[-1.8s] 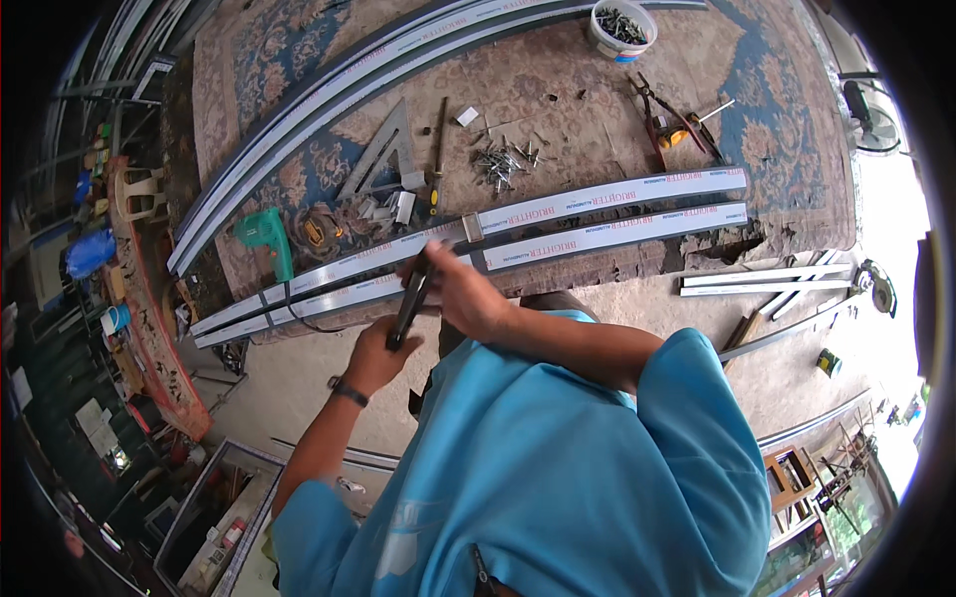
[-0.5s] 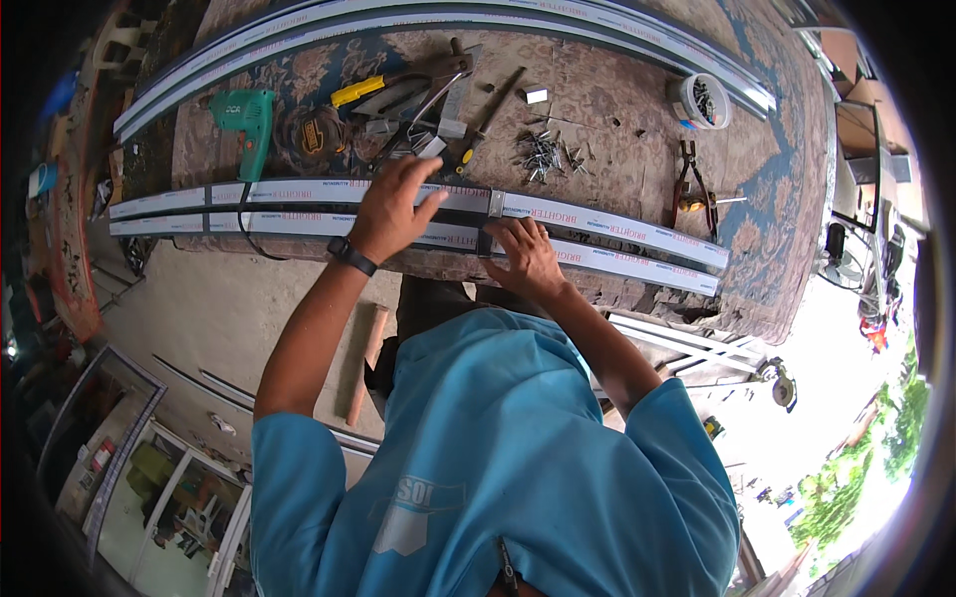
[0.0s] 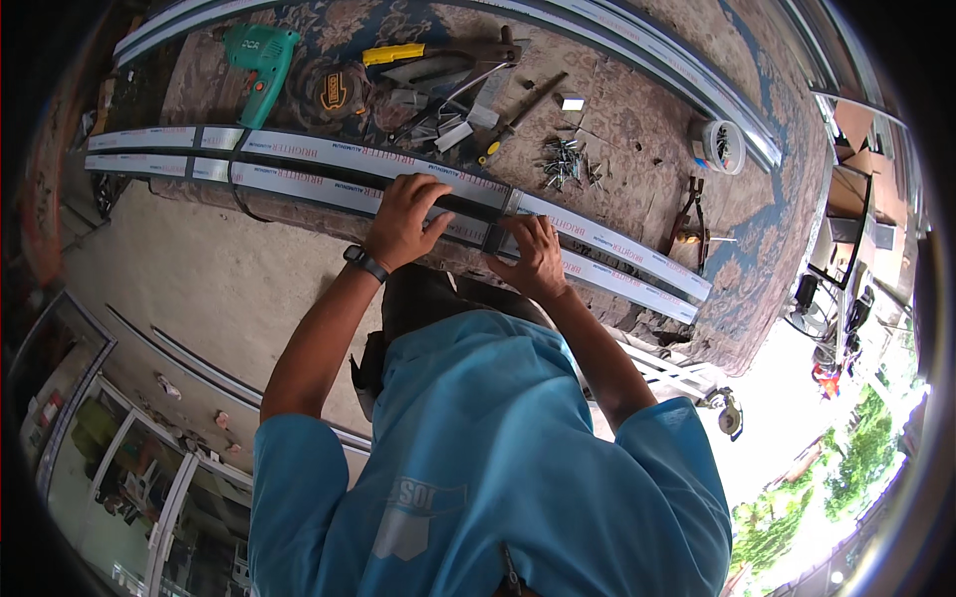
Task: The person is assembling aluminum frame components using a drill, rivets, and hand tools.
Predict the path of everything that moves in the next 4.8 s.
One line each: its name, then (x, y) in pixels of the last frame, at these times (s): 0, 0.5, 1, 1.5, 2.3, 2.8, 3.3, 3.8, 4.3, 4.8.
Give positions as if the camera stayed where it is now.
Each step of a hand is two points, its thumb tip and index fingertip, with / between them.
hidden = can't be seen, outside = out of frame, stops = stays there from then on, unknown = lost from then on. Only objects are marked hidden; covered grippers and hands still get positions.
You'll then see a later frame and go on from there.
long aluminum bar with printed film: (453, 225) (455, 225) (447, 194) stops
small aluminum angle bracket: (572, 104) (572, 104) (572, 104) (576, 106) (490, 234) (489, 236) (486, 236) (513, 240) (476, 233) hidden
small flat gray metal piece: hidden hidden hidden hidden hidden hidden hidden (505, 213) (496, 185) (496, 185)
left hand: (448, 217)/(448, 189) (445, 214)/(443, 192) (473, 138)/(476, 126) (561, 105)/(577, 98) (475, 254)/(489, 222) (483, 240)/(483, 221) (476, 232)/(468, 207) (497, 212)/(504, 196) (468, 233)/(472, 216) (301, 70)/(255, 62)
right hand: (494, 257)/(505, 221) (494, 255)/(504, 222) (488, 257)/(501, 220) (480, 261)/(491, 224) (478, 258)/(492, 220) (480, 253)/(490, 220) (481, 255)/(492, 218) (494, 249)/(523, 208) (486, 239)/(506, 216) (448, 249)/(452, 242)

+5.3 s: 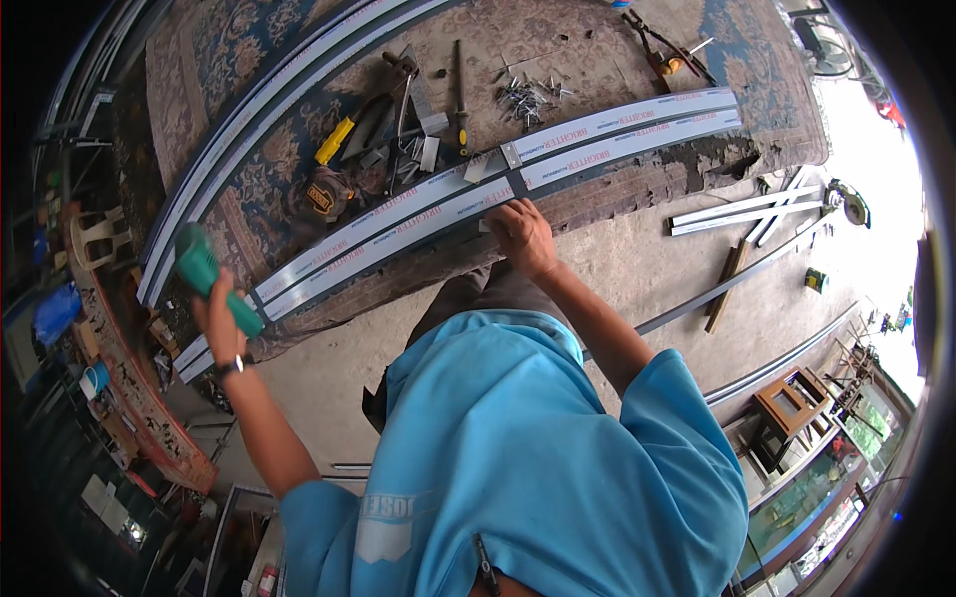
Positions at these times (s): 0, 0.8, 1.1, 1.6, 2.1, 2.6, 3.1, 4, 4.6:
green electric drill: (206, 272) (459, 281) (468, 275) (462, 275) (483, 285) (489, 281) (491, 269) (489, 281) (486, 292)
left hand: (224, 276)/(216, 269) (440, 336)/(413, 271) (443, 332)/(416, 265) (435, 340)/(405, 266) (454, 345)/(426, 272) (452, 338)/(426, 263) (452, 321)/(434, 256) (452, 330)/(433, 270) (450, 338)/(430, 276)
right hand: (495, 224)/(495, 221) (488, 248)/(481, 237) (487, 246)/(485, 233) (503, 269)/(496, 260) (499, 263)/(494, 250) stops

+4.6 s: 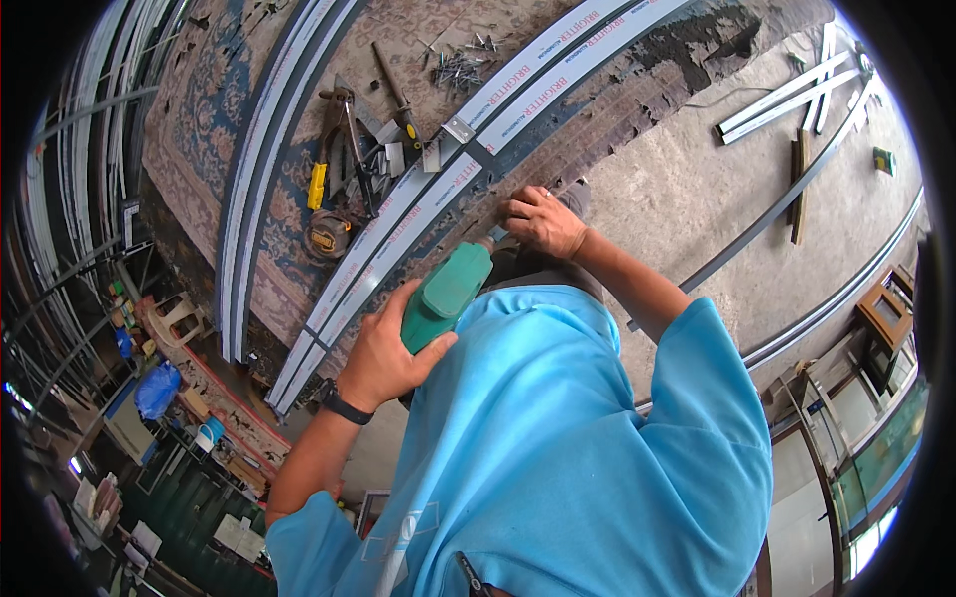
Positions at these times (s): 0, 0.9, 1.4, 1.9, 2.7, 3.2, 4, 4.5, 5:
green electric drill: (448, 293) (444, 254) (429, 225) (402, 251) (453, 262) (462, 271) (464, 287) (495, 248) (421, 223)
left hand: (450, 337)/(422, 282) (444, 303)/(429, 260) (439, 256)/(429, 230) (397, 288)/(395, 258) (445, 308)/(427, 242) (452, 316)/(436, 251) (456, 338)/(429, 268) (475, 291)/(467, 222) (427, 250)/(422, 220)

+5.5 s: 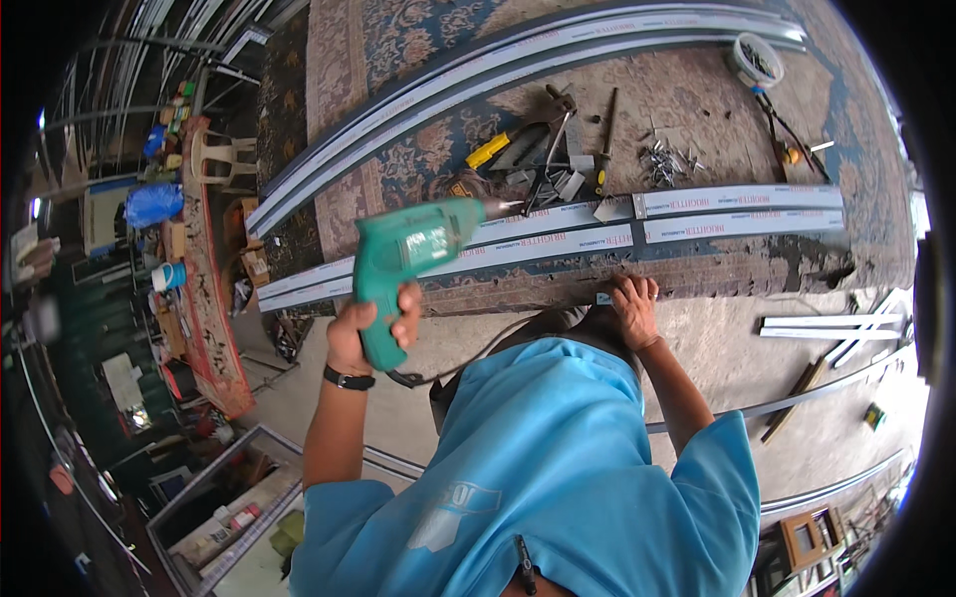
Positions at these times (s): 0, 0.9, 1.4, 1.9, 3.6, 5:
green electric drill: (406, 254) (371, 201) stops
small aluminum angle bracket: (603, 298) (679, 274) (678, 283) hidden (671, 276) (640, 263)
left hand: (377, 300)/(416, 259) (536, 219)/(539, 185) (616, 257)/(615, 221) (625, 274)/(625, 238) (613, 321)/(625, 285) (633, 274)/(632, 239)
right hand: (611, 308)/(606, 288) (674, 279)/(688, 264) (675, 285)/(679, 275) (681, 241)/(685, 230) (678, 282)/(672, 264) (636, 269)/(635, 249)

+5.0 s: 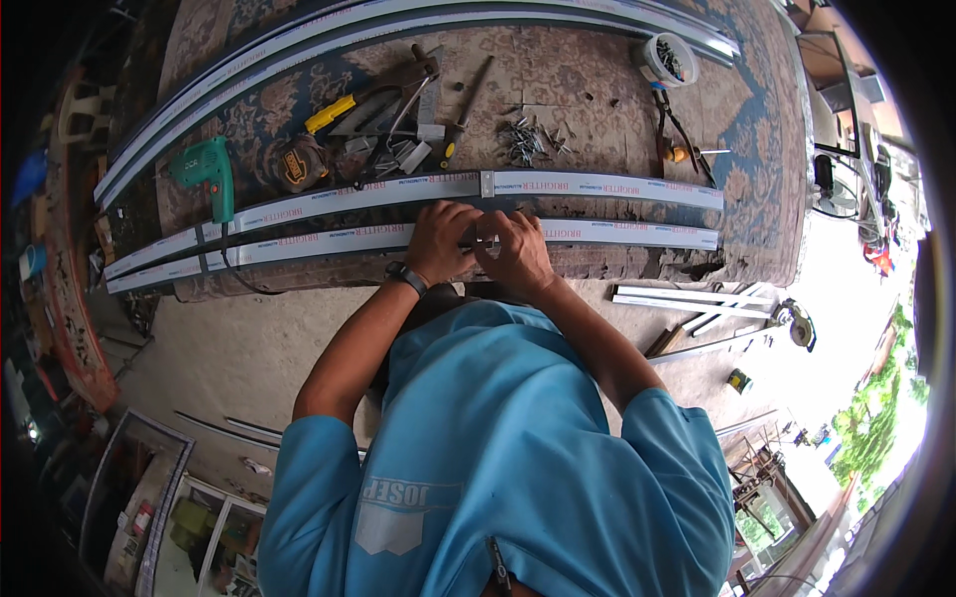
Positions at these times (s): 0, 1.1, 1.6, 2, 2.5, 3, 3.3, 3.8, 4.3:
left hand: (479, 251)/(481, 216) (481, 253)/(481, 217) (484, 253)/(484, 217) (485, 253)/(486, 217) (444, 255)/(433, 211) (436, 256)/(427, 215) (435, 256)/(427, 216) (468, 244)/(481, 240) (467, 256)/(474, 236)
right hand: (482, 247)/(483, 227) (490, 235)/(503, 215) (498, 248)/(501, 224) (500, 259)/(494, 223) (503, 253)/(497, 219) (501, 251)/(496, 220) (501, 251)/(494, 219) (497, 253)/(488, 217) (490, 256)/(482, 219)

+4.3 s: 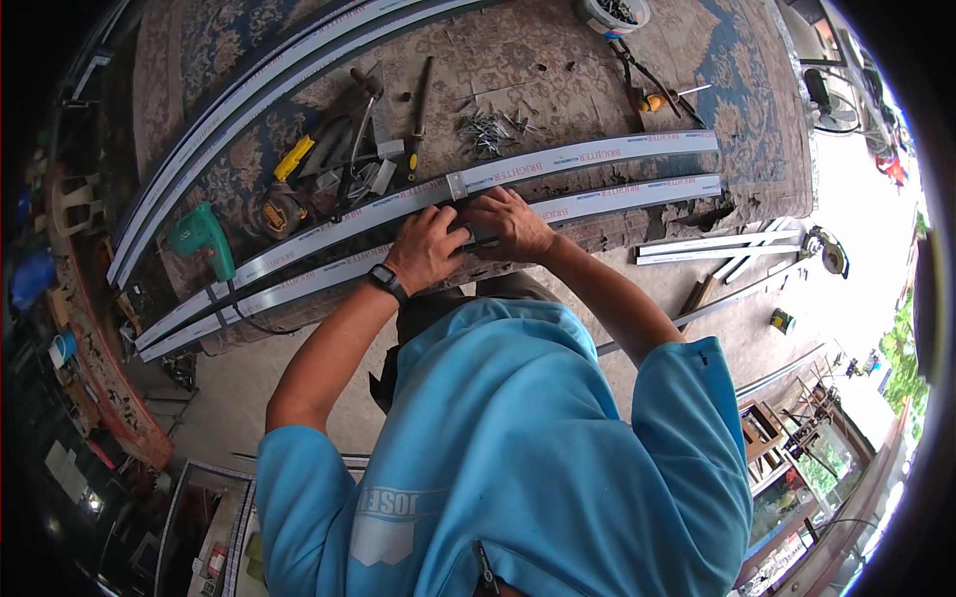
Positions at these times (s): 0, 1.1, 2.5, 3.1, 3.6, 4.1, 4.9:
green electric drill: (202, 236) (202, 236) (202, 236) (205, 225) (180, 300) (439, 268) (478, 268)
left hand: (460, 259)/(462, 237) (471, 256)/(465, 218) (424, 262)/(406, 225) (236, 228)/(218, 235) (194, 328)/(187, 305) (407, 327)/(379, 255) (443, 313)/(417, 245)
right hand: (484, 253)/(466, 219) (497, 258)/(479, 225) (499, 252)/(486, 239) (497, 256)/(480, 241) (485, 257)/(469, 243) (476, 252)/(462, 240) (471, 254)/(456, 239)

